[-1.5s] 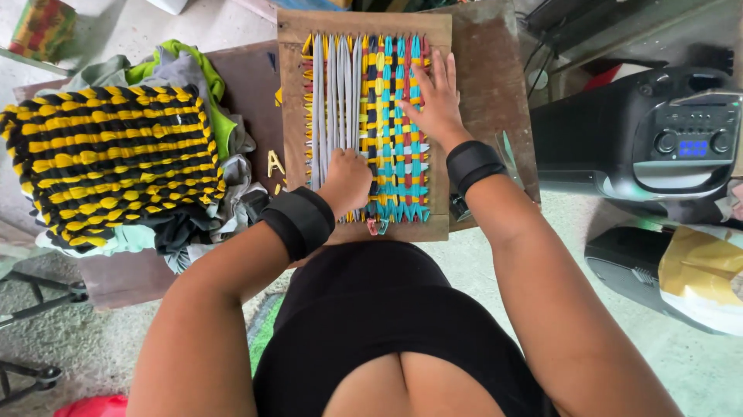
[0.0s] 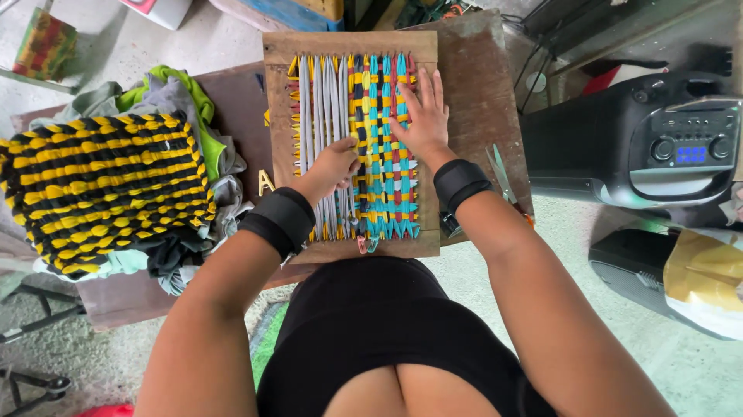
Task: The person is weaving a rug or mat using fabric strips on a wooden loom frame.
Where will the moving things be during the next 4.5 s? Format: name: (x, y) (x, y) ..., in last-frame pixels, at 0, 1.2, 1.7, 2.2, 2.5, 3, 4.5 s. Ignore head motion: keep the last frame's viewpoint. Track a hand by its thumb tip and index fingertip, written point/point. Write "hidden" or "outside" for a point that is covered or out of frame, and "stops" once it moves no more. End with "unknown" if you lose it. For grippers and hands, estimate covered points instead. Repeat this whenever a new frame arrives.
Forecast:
left hand: (356, 153)/(363, 145) (354, 125)/(350, 108) (352, 116)/(342, 90) (360, 97)/(355, 85) (364, 93)/(360, 77) (365, 87)/(367, 87) (361, 92)/(356, 89)

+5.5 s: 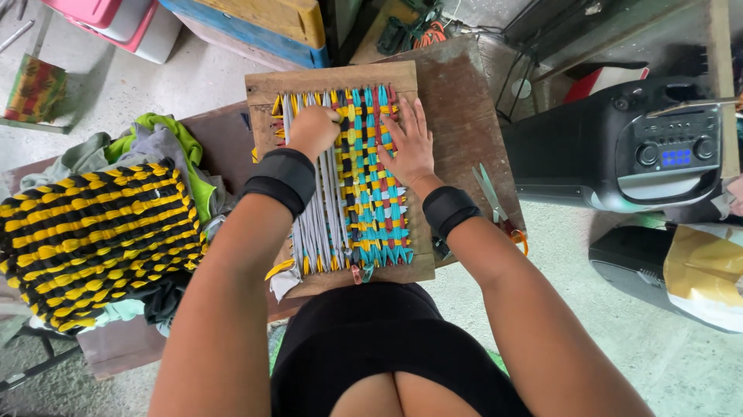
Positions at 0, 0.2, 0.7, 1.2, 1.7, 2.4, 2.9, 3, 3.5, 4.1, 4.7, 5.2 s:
gray fabric strip: (339, 185) (339, 185) (339, 185) (339, 185) (339, 185) (339, 185) (339, 185) (339, 185) (339, 185) (339, 185) (339, 185) (353, 150)
left hand: (335, 126)/(337, 120) (341, 134)/(337, 126) (339, 158)/(332, 134) (328, 187)/(330, 182) (340, 233)/(340, 213) (344, 230)/(338, 219) (331, 270)/(340, 241) (328, 278)/(342, 253) (341, 277)/(356, 242) (344, 266)/(355, 243) (346, 276)/(355, 253) (336, 277)/(346, 257)
right hand: (380, 147)/(382, 114) (381, 148)/(382, 113) (380, 147)/(383, 114) (378, 149)/(379, 114) (378, 145)/(378, 113) (375, 142)/(370, 112) (374, 145)/(368, 115) (383, 152)/(379, 122) (396, 272)/(393, 260) (362, 276)/(355, 264) (361, 152)/(348, 143) (336, 88)/(333, 89)

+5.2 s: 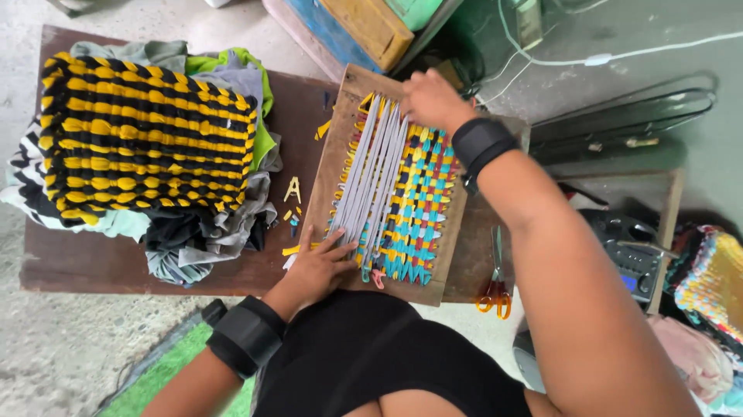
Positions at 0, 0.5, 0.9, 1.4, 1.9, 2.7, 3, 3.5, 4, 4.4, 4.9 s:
gray fabric strip: (389, 174) (375, 230) (375, 277) (378, 274) (384, 273) (383, 266) (381, 258) (381, 258) (377, 260) (388, 240) (392, 227)
left hand: (338, 279)/(356, 264) (364, 271)/(353, 249) (387, 276)/(389, 269) (370, 263)/(367, 261) (369, 263)/(368, 265) (374, 270)/(373, 267) (381, 262)/(359, 261) (379, 261)/(357, 262) (372, 269)/(360, 258) (379, 260)/(352, 263) (366, 272)/(357, 261)
right hand: (412, 117)/(409, 116) (388, 202)/(384, 193) (392, 287)/(386, 285) (390, 261)/(385, 255) (391, 254)/(391, 249) (395, 254)/(396, 253) (384, 253)/(383, 246) (387, 257)/(390, 248) (389, 253)/(389, 250) (397, 229)/(398, 227) (407, 211)/(413, 207)

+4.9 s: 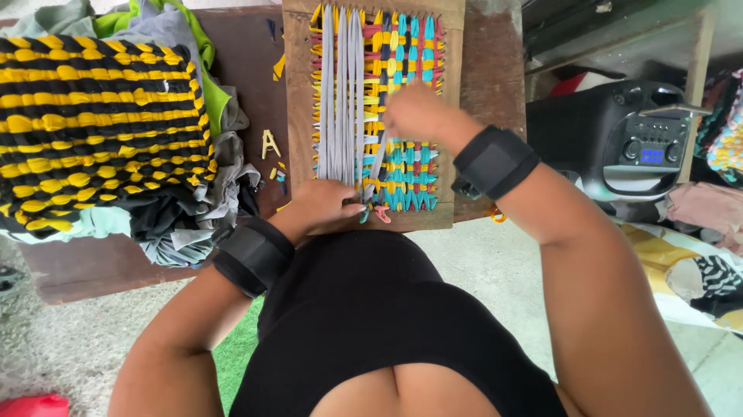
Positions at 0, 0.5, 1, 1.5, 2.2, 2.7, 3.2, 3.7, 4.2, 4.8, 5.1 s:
gray fabric strip: (380, 158) (381, 133) (389, 154) (370, 181) (391, 182) (386, 189) (389, 192) (391, 199) (385, 195) (399, 136) (388, 129)
left hand: (361, 210)/(351, 202) (359, 209)/(350, 204) (374, 163)/(365, 161) (382, 188)/(382, 181) (370, 189)/(366, 186) (370, 201)/(374, 174) (373, 203)/(376, 184) (374, 207)/(376, 195) (375, 214)/(377, 190) (371, 214)/(371, 182) (367, 207)/(364, 198)
right hand: (390, 136)/(396, 130) (385, 69)/(399, 74) (391, 167)/(396, 162) (385, 188)/(368, 182) (384, 155)/(380, 148) (382, 171)/(383, 164) (382, 175)/(386, 172) (384, 173)/(386, 169) (382, 169)/(385, 170) (394, 109)/(397, 111) (408, 113)/(403, 105)

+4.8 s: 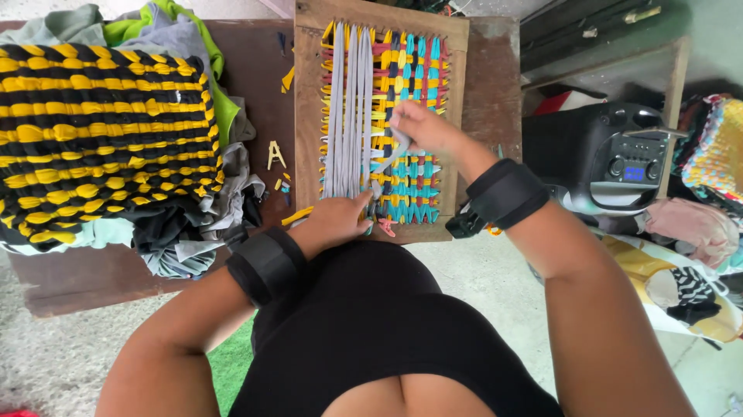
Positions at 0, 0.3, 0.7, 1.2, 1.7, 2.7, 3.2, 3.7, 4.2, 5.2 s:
gray fabric strip: (396, 148) (386, 141) (392, 109) (386, 165) (372, 177) (371, 179) (372, 181) (375, 221) (389, 128) (351, 118)
left hand: (368, 225)/(368, 193) (364, 218)/(361, 209) (358, 215)/(356, 206) (374, 188)/(367, 158) (363, 184)/(361, 182) (376, 192)/(361, 190) (369, 198)/(360, 184) (360, 221)/(364, 218) (371, 147)/(383, 109) (339, 155)/(342, 148)
right hand: (392, 122)/(394, 124) (406, 126)/(401, 118) (401, 46)/(404, 47) (397, 162)/(382, 158) (380, 158)/(375, 157) (372, 162)/(377, 159) (383, 177)/(371, 162) (397, 162)/(391, 161) (387, 176)/(372, 171) (387, 128)/(368, 115)

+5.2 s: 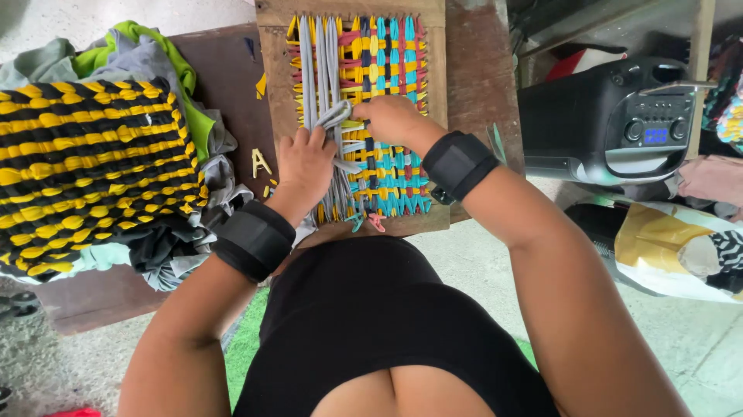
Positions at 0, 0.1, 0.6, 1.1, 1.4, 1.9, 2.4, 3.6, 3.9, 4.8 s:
gray fabric strip: (334, 122) (333, 118) (334, 113) (341, 132) (349, 136) (353, 157) (379, 200) (346, 130) (347, 134) (378, 209)
left hand: (327, 160)/(329, 152) (325, 158)/(329, 154) (349, 165)/(354, 150) (342, 195)/(352, 185) (340, 194)/(349, 181) (340, 191)/(354, 179) (340, 193)/(353, 182) (343, 192)/(351, 182) (344, 194)/(351, 185) (349, 206)/(356, 185)
right hand: (373, 126)/(352, 116) (374, 126)/(360, 117) (358, 180)/(358, 178) (372, 195)/(370, 191) (375, 200)/(365, 188) (386, 206)/(391, 197) (389, 218)/(384, 210) (372, 201)/(368, 199) (374, 212)/(370, 206) (392, 218)/(385, 214)

